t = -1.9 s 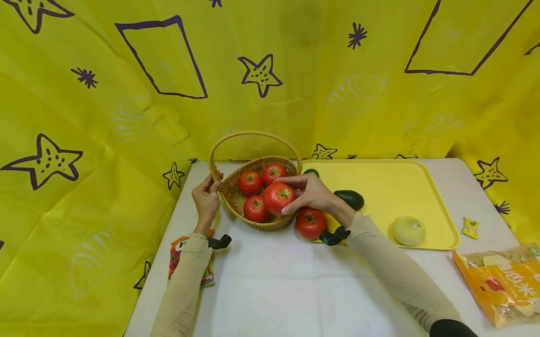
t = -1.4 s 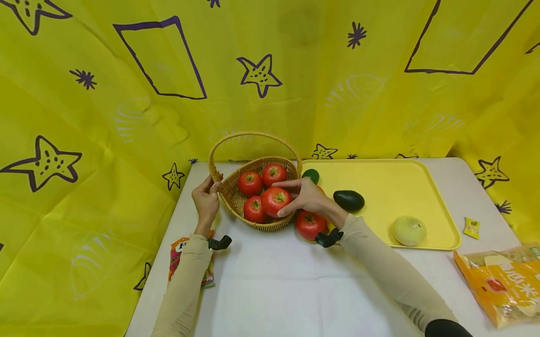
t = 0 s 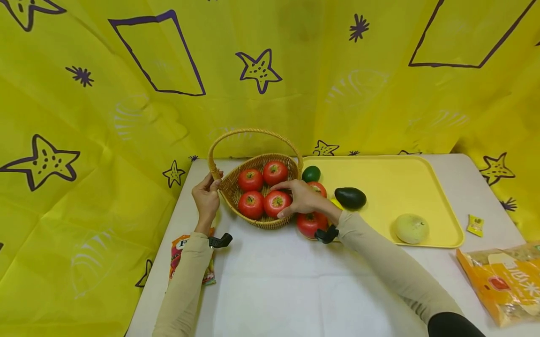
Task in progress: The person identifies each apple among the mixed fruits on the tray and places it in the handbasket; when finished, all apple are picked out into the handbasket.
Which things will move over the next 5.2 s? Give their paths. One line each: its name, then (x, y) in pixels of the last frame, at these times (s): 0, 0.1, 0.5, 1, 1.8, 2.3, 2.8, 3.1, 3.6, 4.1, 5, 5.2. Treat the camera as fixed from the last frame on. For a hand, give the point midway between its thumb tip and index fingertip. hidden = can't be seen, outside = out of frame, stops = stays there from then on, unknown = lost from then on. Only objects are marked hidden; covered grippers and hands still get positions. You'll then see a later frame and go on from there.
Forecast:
red apple: (316, 191) (316, 191) (316, 191) (316, 191) (316, 191) (316, 191) (315, 196) (315, 194) (315, 195) (318, 185) (313, 182) (306, 185)
right hand: (278, 204) (278, 204) (279, 203) (280, 203) (292, 193) (314, 178) (313, 190) (313, 192) (312, 193) (316, 182) (313, 175) (307, 177)

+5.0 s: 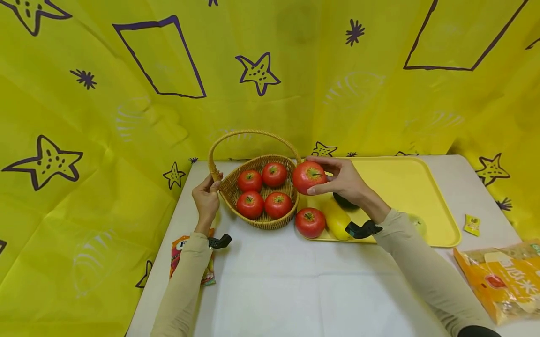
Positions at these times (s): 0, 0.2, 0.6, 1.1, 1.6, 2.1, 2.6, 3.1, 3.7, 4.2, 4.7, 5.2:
red apple: (309, 178) (303, 180) (286, 184) (258, 188) (248, 184) (243, 181) (236, 181) (233, 183) (232, 186) stops
right hand: (312, 175) (305, 178) (286, 182) (259, 186) (248, 181) (243, 177) (237, 176) (234, 179) (233, 181) (233, 184) (241, 180) (277, 190)

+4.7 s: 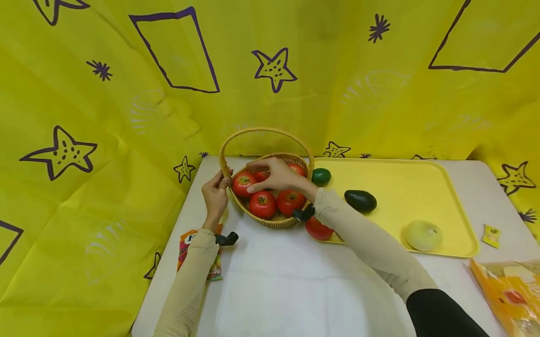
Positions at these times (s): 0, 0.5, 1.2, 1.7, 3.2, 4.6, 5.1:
red apple: (318, 228) (318, 228) (318, 228) (325, 227) (312, 196) (271, 178) (273, 180)
right hand: (252, 178) (289, 190) (324, 216) (325, 225) (313, 191) (272, 176) (274, 179)

